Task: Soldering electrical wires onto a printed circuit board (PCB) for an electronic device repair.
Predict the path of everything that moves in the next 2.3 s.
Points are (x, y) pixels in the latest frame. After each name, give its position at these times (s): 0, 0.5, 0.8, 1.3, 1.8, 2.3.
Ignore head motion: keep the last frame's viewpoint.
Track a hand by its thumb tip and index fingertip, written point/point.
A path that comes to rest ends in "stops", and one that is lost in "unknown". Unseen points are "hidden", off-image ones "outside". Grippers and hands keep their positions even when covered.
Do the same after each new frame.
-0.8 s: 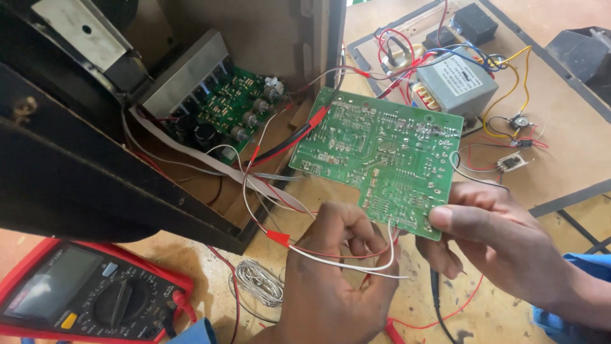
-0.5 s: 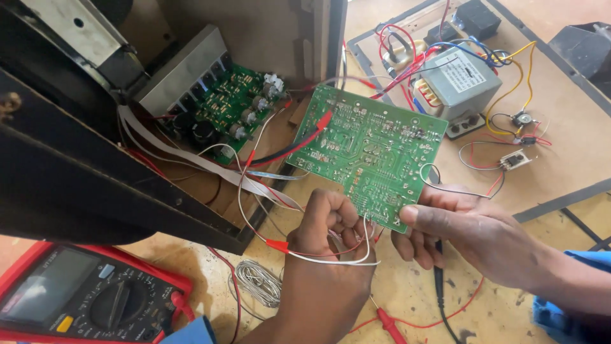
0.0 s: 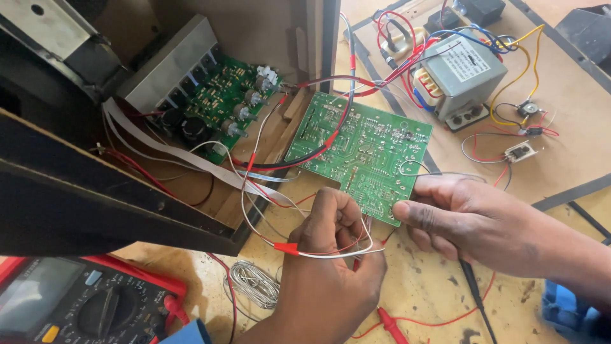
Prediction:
left hand: (369, 248)/(355, 230) (366, 241)/(355, 229) (372, 238)/(358, 227) (394, 243)/(362, 231) (390, 243)/(364, 232) (373, 239)/(363, 226)
right hand: (394, 206)/(425, 241) (396, 212)/(436, 236) (402, 207)/(442, 224) (421, 197)/(397, 193) (409, 215)/(396, 205) (408, 268)/(392, 253)

